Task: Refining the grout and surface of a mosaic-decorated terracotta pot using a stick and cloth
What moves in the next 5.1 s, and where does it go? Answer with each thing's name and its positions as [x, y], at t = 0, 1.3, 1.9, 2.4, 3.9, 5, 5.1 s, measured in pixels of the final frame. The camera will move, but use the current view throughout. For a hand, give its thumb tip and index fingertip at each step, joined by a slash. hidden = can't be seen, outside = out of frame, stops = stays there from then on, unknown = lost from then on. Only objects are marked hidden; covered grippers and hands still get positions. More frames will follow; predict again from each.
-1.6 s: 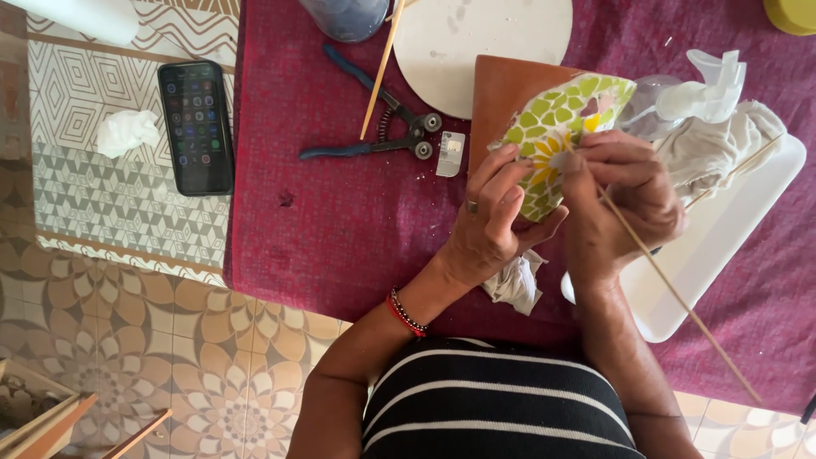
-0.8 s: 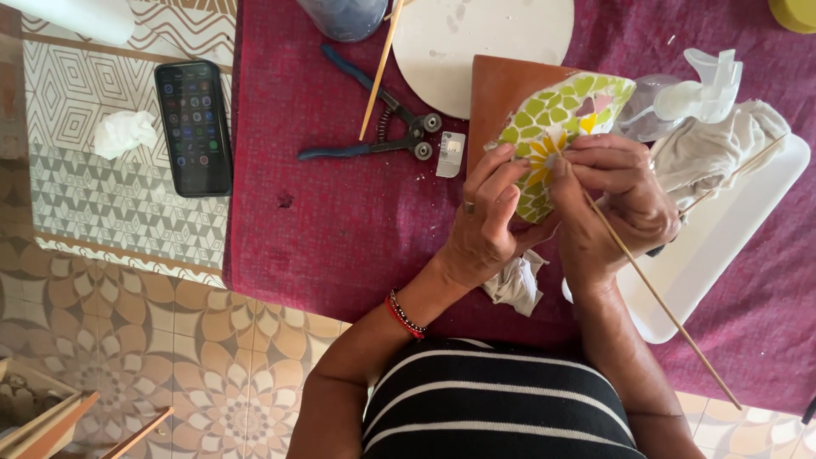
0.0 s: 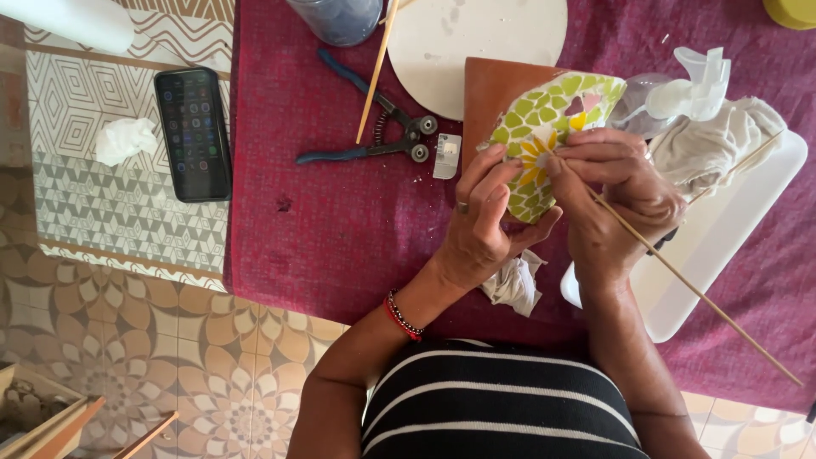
long thin wooden skewer: [672, 269] [617, 277] [619, 280] [614, 282] [629, 297] [666, 262] [661, 261]
left hand: [560, 204]/[504, 189] [552, 204]/[493, 188] [553, 204]/[489, 182] [556, 202]/[492, 185] [552, 210]/[489, 187] stops
right hand: [549, 149]/[563, 172] [542, 180]/[561, 194] [553, 178]/[570, 198] [546, 185]/[562, 201] [530, 210]/[551, 221] [540, 205]/[567, 226] [536, 204]/[558, 221]

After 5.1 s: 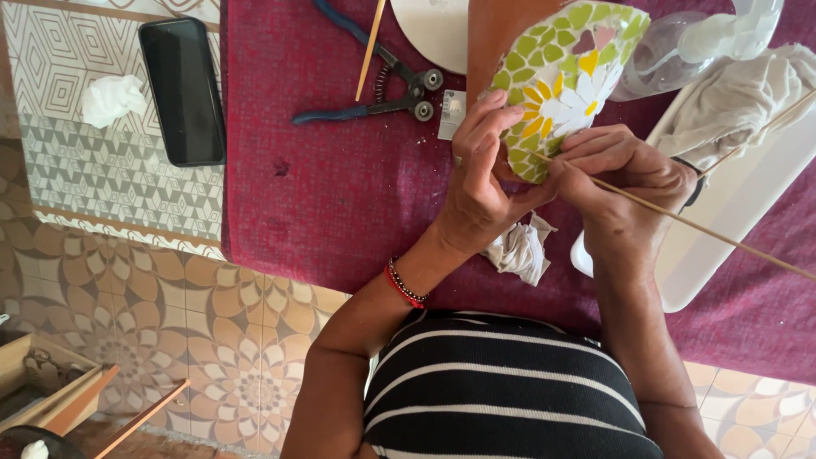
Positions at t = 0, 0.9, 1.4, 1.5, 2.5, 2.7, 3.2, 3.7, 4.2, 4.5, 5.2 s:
mosaic-decorated terracotta pot: [541, 77] [539, 77] [541, 74] [541, 75] [542, 73] [540, 72] [540, 74] [544, 75] [542, 77] [548, 79] [557, 80]
long thin wooden skewer: [686, 219] [645, 253] [639, 254] [649, 254] [657, 245] [656, 239] [656, 245] [689, 246] [698, 243] [710, 251] [745, 253]
left hand: [564, 163]/[493, 134] [554, 162]/[494, 140] [547, 161]/[493, 137] [554, 163]/[496, 137] [556, 158]/[502, 134] [551, 156]/[497, 132] [555, 171]/[494, 135] [561, 160]/[496, 128] [565, 157]/[496, 125] [570, 160]/[500, 123] [579, 162]/[511, 122]
right hand: [549, 160]/[573, 177] [540, 158]/[555, 182] [536, 154]/[554, 188] [544, 150]/[563, 185] [523, 163]/[554, 176] [523, 159]/[553, 170] [533, 168]/[550, 186] [538, 161]/[557, 178] [552, 159]/[573, 171] [558, 167]/[581, 181] [553, 166]/[580, 179]

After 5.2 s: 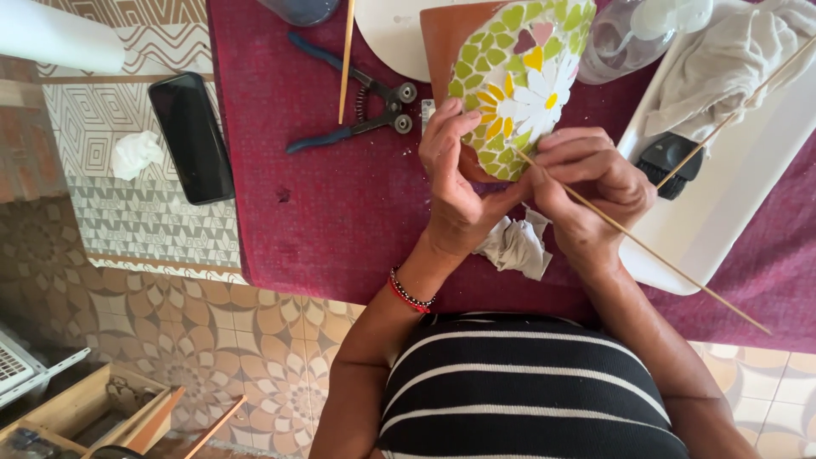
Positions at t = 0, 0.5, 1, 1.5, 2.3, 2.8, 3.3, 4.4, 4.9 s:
long thin wooden skewer: [644, 244] [661, 278] [618, 81] stops
clear plastic spray bottle: [637, 28] [637, 28] [637, 28] [634, 23] [558, 212] [570, 210] [571, 207] [584, 208] [581, 216]
left hand: [540, 157]/[453, 132] [540, 183]/[545, 142] [524, 177]/[522, 173] [532, 169]/[523, 161] [463, 192]/[443, 188] [468, 218]/[448, 239] [478, 197]/[481, 215] [451, 198]/[453, 205] [488, 162]/[510, 145]
right hand: [516, 165]/[545, 174] [581, 141]/[594, 161] [569, 196]/[639, 124] [626, 8]/outside [524, 195]/[539, 175] [541, 192]/[562, 170] [537, 191]/[558, 175] [556, 190]/[555, 176] [534, 207]/[548, 189]

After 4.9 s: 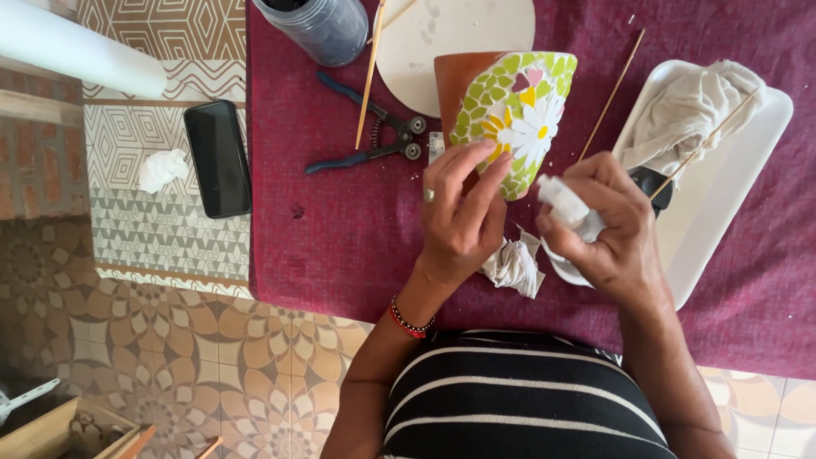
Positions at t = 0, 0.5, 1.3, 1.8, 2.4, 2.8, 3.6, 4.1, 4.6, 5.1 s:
mosaic-decorated terracotta pot: [500, 121] [500, 121] [500, 121] [500, 121] [494, 118] [499, 111] [503, 118] [491, 117] [480, 117] [480, 116]
clear plastic spray bottle: [571, 229] [592, 161] [610, 116] [605, 99] stops
small white cloth: [514, 265] [519, 268] [499, 196] [568, 246] [534, 102] [522, 131] [535, 95] [519, 167] [501, 134] [532, 100]
left hand: [493, 175]/[512, 158] [533, 236]/[531, 209] [458, 183]/[466, 170] [528, 269]/[543, 233] [467, 110]/[462, 65] [471, 109]/[473, 65] [521, 129]/[503, 74] [470, 125]/[436, 68] [466, 132]/[421, 75] [469, 126]/[420, 71]
right hand: [531, 217]/[542, 203] [586, 147]/[605, 99] [580, 115]/[626, 85] [542, 291]/[540, 173] [500, 150]/[493, 124] [494, 171]/[487, 133] [527, 102]/[543, 38] [505, 191]/[493, 158] [502, 176]/[490, 133] [518, 124]/[547, 65]

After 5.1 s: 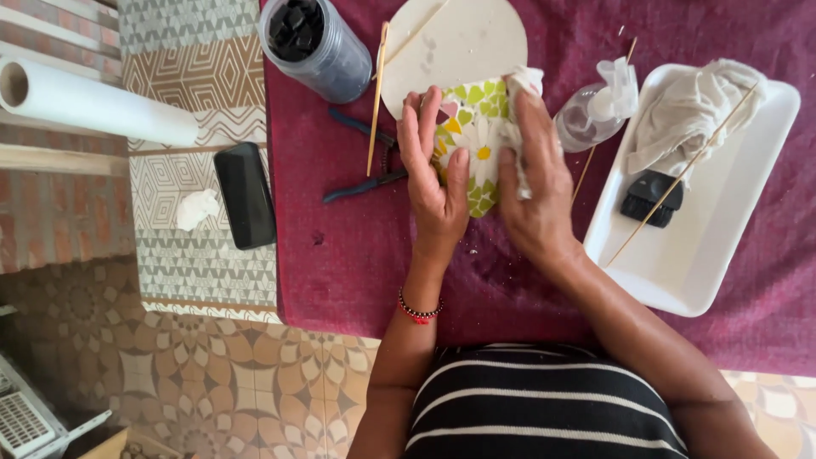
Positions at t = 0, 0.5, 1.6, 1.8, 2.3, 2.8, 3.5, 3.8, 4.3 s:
mosaic-decorated terracotta pot: [472, 140] [472, 144] [468, 147] [466, 148] [468, 149] [466, 150] [453, 148] stops
small white cloth: [520, 121] [511, 137] [529, 206] [506, 217] [502, 210] [504, 213] [514, 220] [483, 105] [486, 106]
left hand: [460, 151]/[409, 108] [455, 155]/[405, 113] [443, 157]/[410, 114] [442, 158]/[400, 117] [445, 158]/[401, 117] [442, 160]/[400, 119] [410, 160]/[371, 123] [412, 163]/[369, 125] [461, 170]/[402, 125]
right hand: [507, 145]/[523, 92] [503, 181]/[502, 136] [525, 213]/[530, 198] [486, 225]/[489, 221] [477, 240]/[483, 243] [483, 238]/[486, 232] [531, 218]/[523, 190] [505, 129]/[479, 84] [473, 120]/[477, 96]

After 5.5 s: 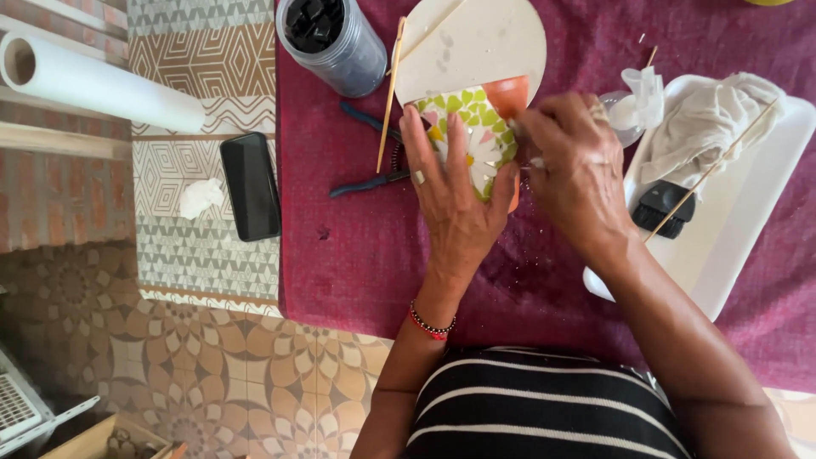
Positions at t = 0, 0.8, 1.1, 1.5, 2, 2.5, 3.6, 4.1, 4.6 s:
mosaic-decorated terracotta pot: [473, 140] [470, 141] [475, 143] [458, 157] [463, 158] [492, 142] [500, 149] [504, 149] [469, 130]
small white cloth: [525, 138] [511, 118] [529, 202] [516, 212] [514, 221] [487, 194] [522, 226] [501, 243] [540, 201]
left hand: [512, 162]/[454, 117] [513, 163]/[453, 116] [510, 168]/[444, 122] [410, 194]/[351, 150] [484, 227]/[379, 159] [515, 214]/[418, 165] [438, 211]/[415, 120] [477, 88]/[441, 115] [379, 73]/[410, 66]
right hand: [547, 144]/[521, 120] [529, 124]/[498, 98] [542, 195]/[522, 182] [514, 234]/[506, 213] [515, 241]/[519, 227] [487, 245]/[458, 235] [522, 247]/[526, 211] [518, 262]/[501, 256] [534, 224]/[565, 195]

